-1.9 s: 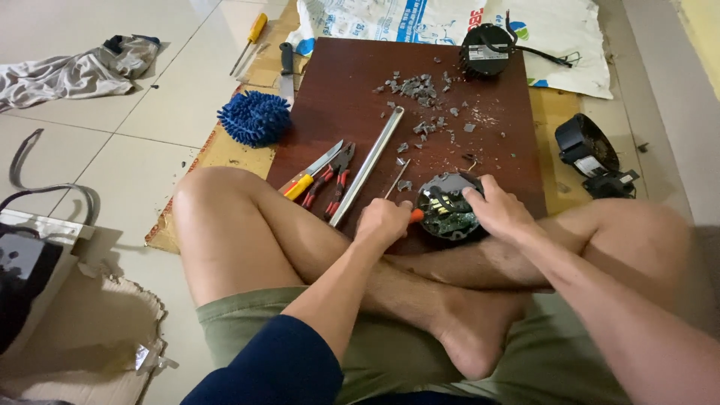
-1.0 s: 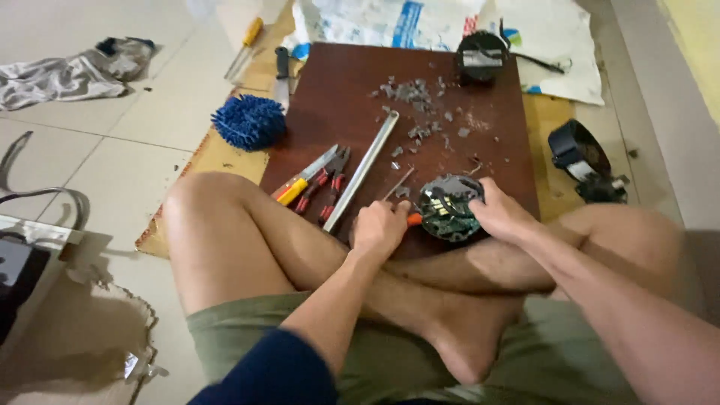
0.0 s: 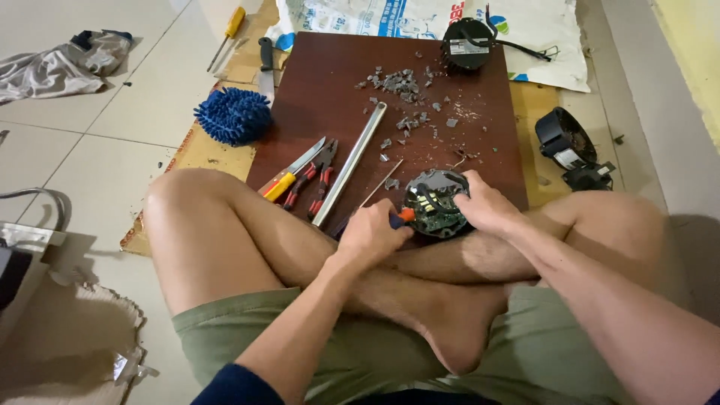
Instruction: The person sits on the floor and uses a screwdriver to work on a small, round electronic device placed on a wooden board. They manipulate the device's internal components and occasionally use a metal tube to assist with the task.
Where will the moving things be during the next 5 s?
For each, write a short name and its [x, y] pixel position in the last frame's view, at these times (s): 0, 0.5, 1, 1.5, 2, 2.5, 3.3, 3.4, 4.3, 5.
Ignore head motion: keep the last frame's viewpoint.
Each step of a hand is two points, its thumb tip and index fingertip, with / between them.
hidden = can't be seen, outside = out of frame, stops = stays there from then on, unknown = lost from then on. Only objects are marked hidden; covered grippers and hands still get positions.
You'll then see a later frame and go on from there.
orange and blue screwdriver: [403, 216] [406, 213] [407, 213] [407, 224] [413, 227] [414, 226] [403, 211] [401, 212] hidden [401, 214]
left hand: [411, 231]/[395, 220] [410, 217]/[405, 213] [408, 217]/[405, 218] [405, 226]/[405, 229] [412, 229]/[406, 232] [412, 231]/[406, 233] [406, 214]/[399, 213] [405, 214]/[397, 216] [403, 210]/[404, 214] [405, 215]/[405, 211]
right hand: [455, 198]/[460, 176] [427, 206]/[448, 168] [427, 175]/[441, 172] [413, 150]/[437, 156] [450, 206]/[465, 210] [448, 204]/[452, 198] [456, 210]/[472, 174] [461, 204]/[461, 173] [447, 183]/[446, 173] [454, 188]/[424, 168]

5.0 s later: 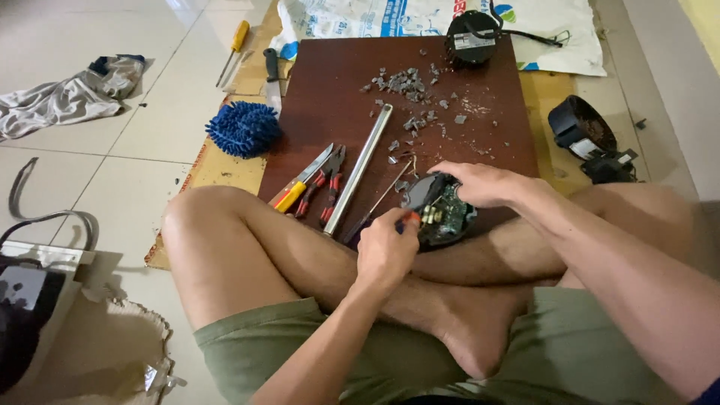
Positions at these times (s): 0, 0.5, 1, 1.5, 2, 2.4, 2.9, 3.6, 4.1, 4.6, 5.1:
round electronic device with exposed circuit board: [439, 209] [446, 210] [453, 202] [452, 202] [439, 202] [431, 200] [433, 203] [431, 201] [427, 203] [440, 190] [449, 196]
orange and blue screwdriver: [409, 219] [416, 212] [368, 201] [331, 179] [323, 192] stops
long thin screwdriver with dark handle: [377, 202] [377, 202] [377, 202] [377, 202] [360, 202] [301, 212] [284, 233] [298, 224] [295, 224] [273, 231] [315, 244]
left hand: [414, 220]/[414, 216] [412, 206]/[407, 215] [366, 192]/[360, 204] [327, 175]/[318, 176] [367, 214]/[363, 214] [379, 198]/[378, 197] [391, 216]/[382, 211] [394, 210]/[387, 208] [390, 209]/[385, 208] [376, 221]/[377, 218] [377, 229]/[384, 234]
right hand: [463, 190]/[432, 171] [452, 180]/[447, 173] [465, 161]/[474, 174] [458, 177]/[479, 173] [438, 185]/[457, 164] [431, 182]/[455, 167] [453, 166]/[470, 182] [454, 164]/[472, 176] [447, 170]/[463, 182] [460, 206]/[483, 172] [470, 186]/[474, 174]

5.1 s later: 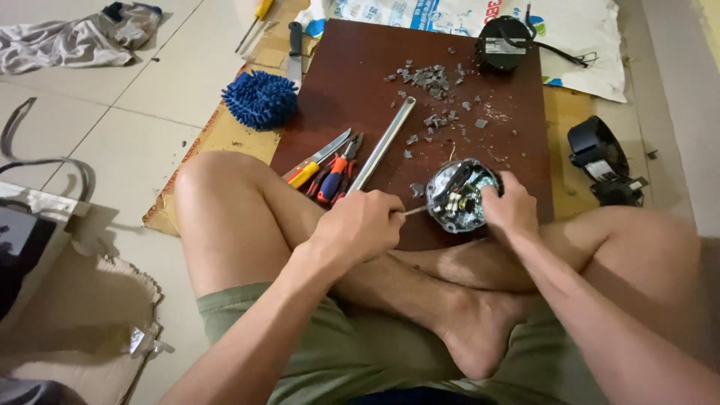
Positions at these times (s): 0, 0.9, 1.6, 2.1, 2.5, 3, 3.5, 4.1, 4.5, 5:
long thin screwdriver with dark handle: [405, 213] [392, 191] [404, 195] [399, 203] [411, 206] [417, 210] [413, 211] [409, 206] [407, 202] [424, 215]
left hand: [397, 217]/[401, 223] [391, 182]/[394, 184] [385, 186]/[384, 192] [382, 184]/[374, 195] [403, 202]/[382, 200] [401, 212]/[392, 223] [394, 218]/[386, 227] [425, 212]/[416, 220] [405, 196]/[382, 205] [421, 209]/[403, 220]
right hand: [486, 188]/[490, 178] [486, 191]/[480, 165] [485, 194]/[477, 169] [478, 196]/[476, 176] [480, 194]/[476, 174] [489, 199]/[487, 172] [486, 199]/[487, 175] [486, 195]/[488, 168] [484, 194]/[482, 174] [482, 192]/[488, 172]

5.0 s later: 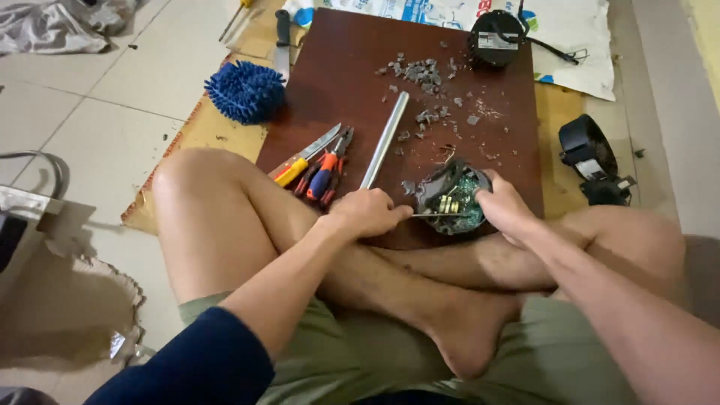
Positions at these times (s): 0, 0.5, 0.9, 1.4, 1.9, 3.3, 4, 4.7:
round electronic device with exposed circuit board: [454, 199] [458, 196] [455, 207] [455, 209] [455, 203] [472, 198] [458, 205] [463, 205]
long thin screwdriver with dark handle: [414, 215] [392, 202] [400, 209] [410, 201] [419, 192] [441, 208] [391, 202] [392, 201]
left hand: [412, 210]/[393, 220] [386, 209]/[366, 208] [385, 214]/[382, 214] [397, 224]/[395, 227] [393, 175]/[398, 182] [437, 209]/[438, 206] [384, 206]/[382, 207] [382, 202]/[373, 210]
right hand: [473, 193]/[479, 172] [477, 197]/[489, 169] [479, 199]/[479, 176] [476, 207]/[472, 173] [479, 196]/[465, 168] [492, 194]/[480, 162] [460, 198]/[472, 193] [499, 129]/[500, 113]

